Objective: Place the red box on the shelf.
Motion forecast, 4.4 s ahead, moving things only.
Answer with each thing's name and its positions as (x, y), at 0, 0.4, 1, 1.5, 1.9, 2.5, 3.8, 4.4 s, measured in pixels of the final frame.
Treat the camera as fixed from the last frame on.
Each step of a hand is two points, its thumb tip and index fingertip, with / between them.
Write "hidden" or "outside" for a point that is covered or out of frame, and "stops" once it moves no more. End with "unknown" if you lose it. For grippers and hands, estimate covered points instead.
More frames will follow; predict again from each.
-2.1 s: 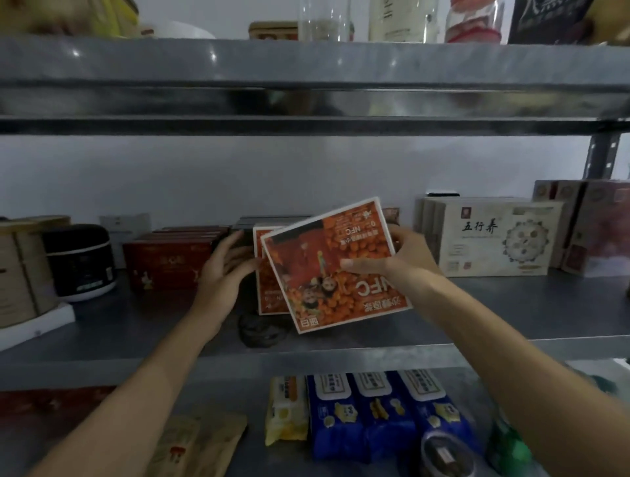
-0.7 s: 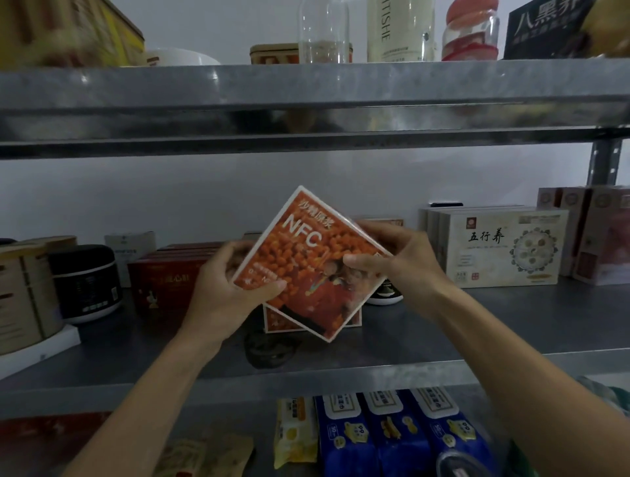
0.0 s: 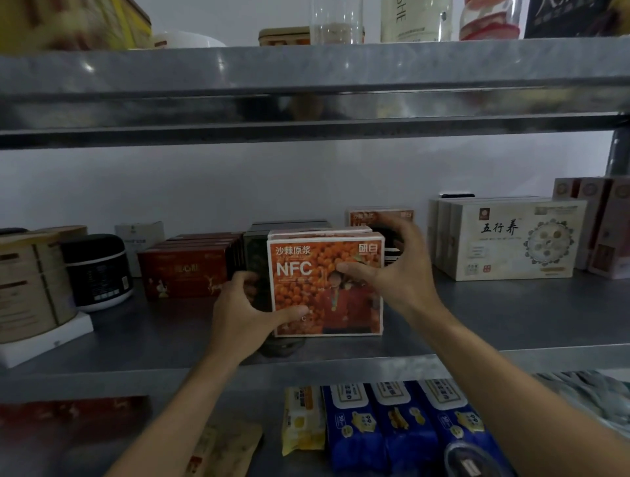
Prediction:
orange-red NFC box: (327, 286) (316, 285) (247, 285) (279, 283) stops
orange-red NFC box: (320, 234) (311, 234) (183, 276) (211, 280) (212, 280) (205, 280) stops
black jar with white bands: (390, 251) (390, 251) (390, 251) (390, 251) (390, 251) (390, 251) (388, 258) (399, 265)
left hand: (308, 311)/(266, 276) (303, 305)/(267, 246) (209, 299)/(176, 250) (205, 293)/(182, 250) (200, 294)/(182, 248) (200, 305)/(195, 288) (402, 280)/(385, 258) (396, 281)/(375, 265)
right hand: (339, 264)/(373, 219) (321, 279)/(343, 241) (255, 279)/(277, 241) (290, 280)/(309, 247) (294, 289)/(315, 255) (317, 298)/(348, 263) (388, 274)/(407, 233) (400, 278)/(422, 232)

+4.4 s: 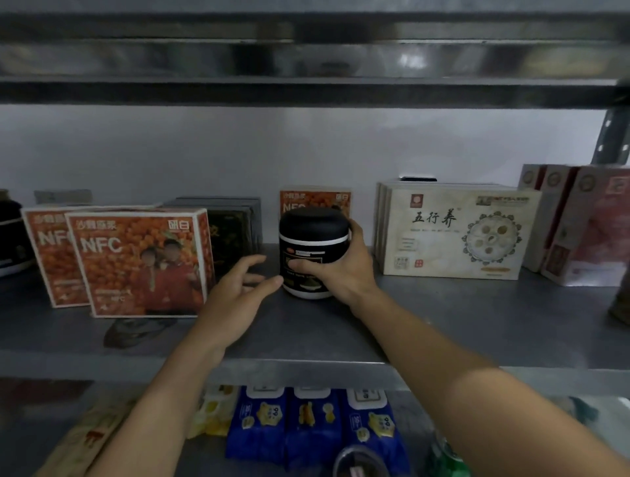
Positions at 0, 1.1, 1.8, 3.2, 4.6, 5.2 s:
orange-red NFC box: (143, 264) (143, 264) (143, 264) (176, 267) (348, 255) (347, 252)
orange-red NFC box: (54, 256) (54, 256) (54, 256) (84, 261) (285, 234) (287, 227)
black jar with white bands: (314, 253) (506, 268) (500, 268) stops
left hand: (278, 271)/(268, 251) (298, 291)/(287, 265) (274, 304)/(269, 281) (97, 278)/(66, 215) (292, 247)/(273, 206) (297, 243)/(284, 215)
right hand: (288, 267)/(336, 217) (472, 274)/(542, 232) (363, 289)/(390, 239) (206, 282)/(226, 246) (373, 266)/(382, 239) (372, 264)/(378, 238)

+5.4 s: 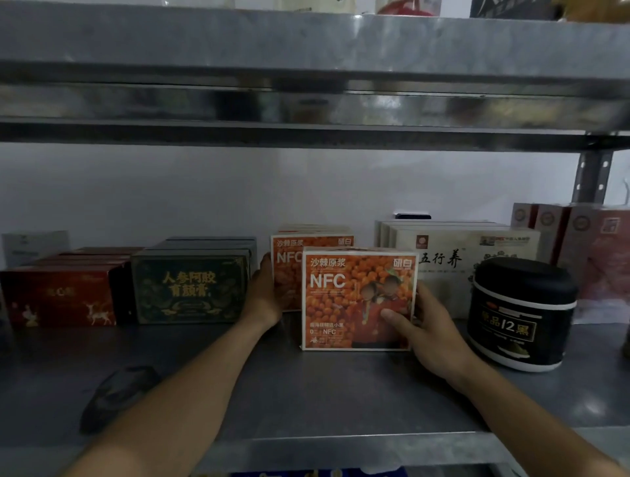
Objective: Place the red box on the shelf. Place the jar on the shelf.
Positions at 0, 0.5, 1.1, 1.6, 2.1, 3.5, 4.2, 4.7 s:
orange-red NFC box: (358, 300) (357, 300) (346, 296) (321, 280) (316, 276) (316, 275) (310, 277) (310, 277)
orange-red NFC box: (289, 268) (290, 263) (313, 236) (313, 236) (313, 236) (313, 236) hidden hidden
left hand: (296, 278)/(287, 260) (302, 274)/(287, 254) (286, 253)/(285, 260) (325, 310)/(271, 254) (308, 308)/(287, 260) (307, 297)/(282, 271) (350, 300)/(337, 288) (514, 331)/(452, 274)
right hand: (384, 311)/(390, 284) (384, 311)/(389, 284) (370, 305)/(377, 277) (342, 286)/(356, 262) (338, 307)/(349, 263) (339, 299)/(353, 266) (378, 325)/(402, 294) (567, 366)/(599, 338)

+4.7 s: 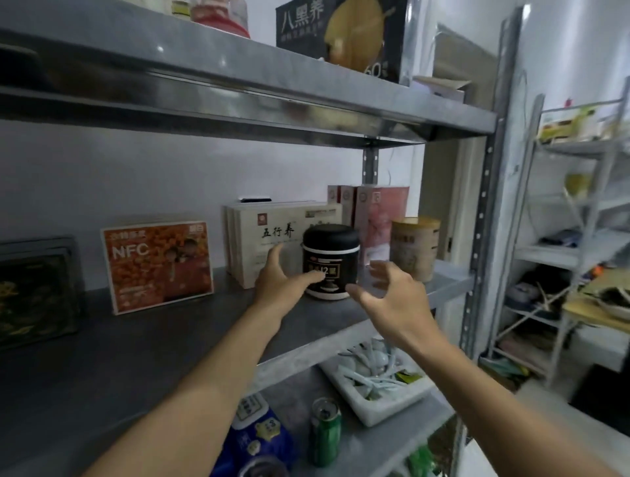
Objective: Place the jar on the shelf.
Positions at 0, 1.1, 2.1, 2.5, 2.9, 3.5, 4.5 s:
left hand: (323, 271)/(284, 241) (356, 271)/(306, 234) unknown
right hand: (347, 282)/(362, 262) (394, 254)/(416, 235) unknown

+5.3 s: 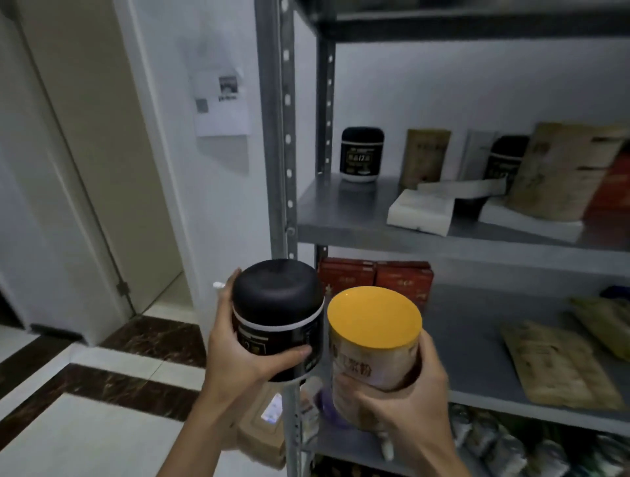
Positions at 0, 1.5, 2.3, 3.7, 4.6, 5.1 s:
black jar with white bands: (279, 319) (354, 174) hidden (374, 164) stops
tan can with yellow lid: (373, 354) (428, 184) (360, 178) (345, 187) stops
tan can with yellow lid: (565, 171) (565, 171) (565, 171) (565, 171) (568, 171) (589, 160)
left hand: (310, 359)/(251, 268) (372, 175)/(344, 145) (354, 198)/(332, 147) (350, 203)/(345, 175) (498, 179)/(474, 153) (511, 146)/(488, 124)
right hand: (336, 393)/(389, 311) (404, 170)/(452, 144) (341, 165)/(374, 145) (388, 179)/(410, 158) (544, 168)/(623, 145) (561, 153)/(622, 132)

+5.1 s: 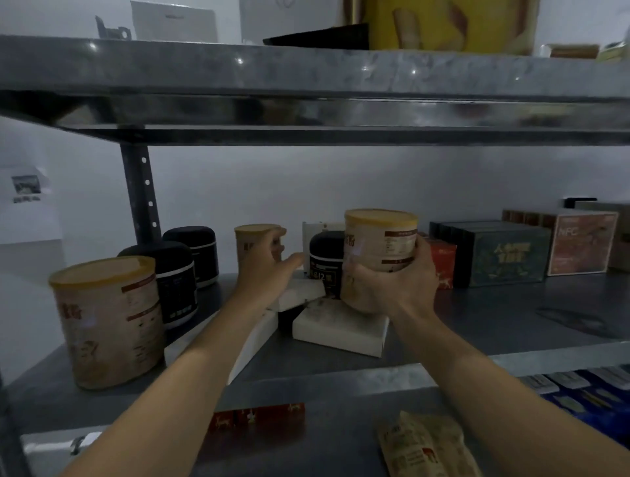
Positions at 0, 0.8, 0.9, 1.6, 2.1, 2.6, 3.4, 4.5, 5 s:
tan can with yellow lid: (379, 260) (444, 252) (460, 248) (581, 268) (565, 277) (550, 282) (543, 279) stops
black jar with white bands: (328, 262) (354, 246) (372, 239) (485, 279) (495, 277) (496, 277) (486, 274) stops
small white box: (300, 291) (300, 291) (300, 291) (300, 291) (300, 291) (300, 291) (300, 291) (288, 275) (314, 264)
left hand: (307, 251)/(287, 227) (384, 241)/(344, 209) (404, 232)/(361, 194) (524, 272)/(475, 234) (531, 275)/(487, 233) (535, 274)/(474, 232) (436, 267)/(418, 247) (281, 253)/(289, 240) (300, 252)/(293, 220)
right hand: (346, 259)/(398, 232) (425, 252)/(469, 226) (441, 247)/(488, 221) (571, 266)/(628, 239) (556, 276)/(605, 249) (542, 288)/(587, 255) (483, 291)/(493, 251) (314, 278)/(324, 239) (327, 260)/(332, 243)

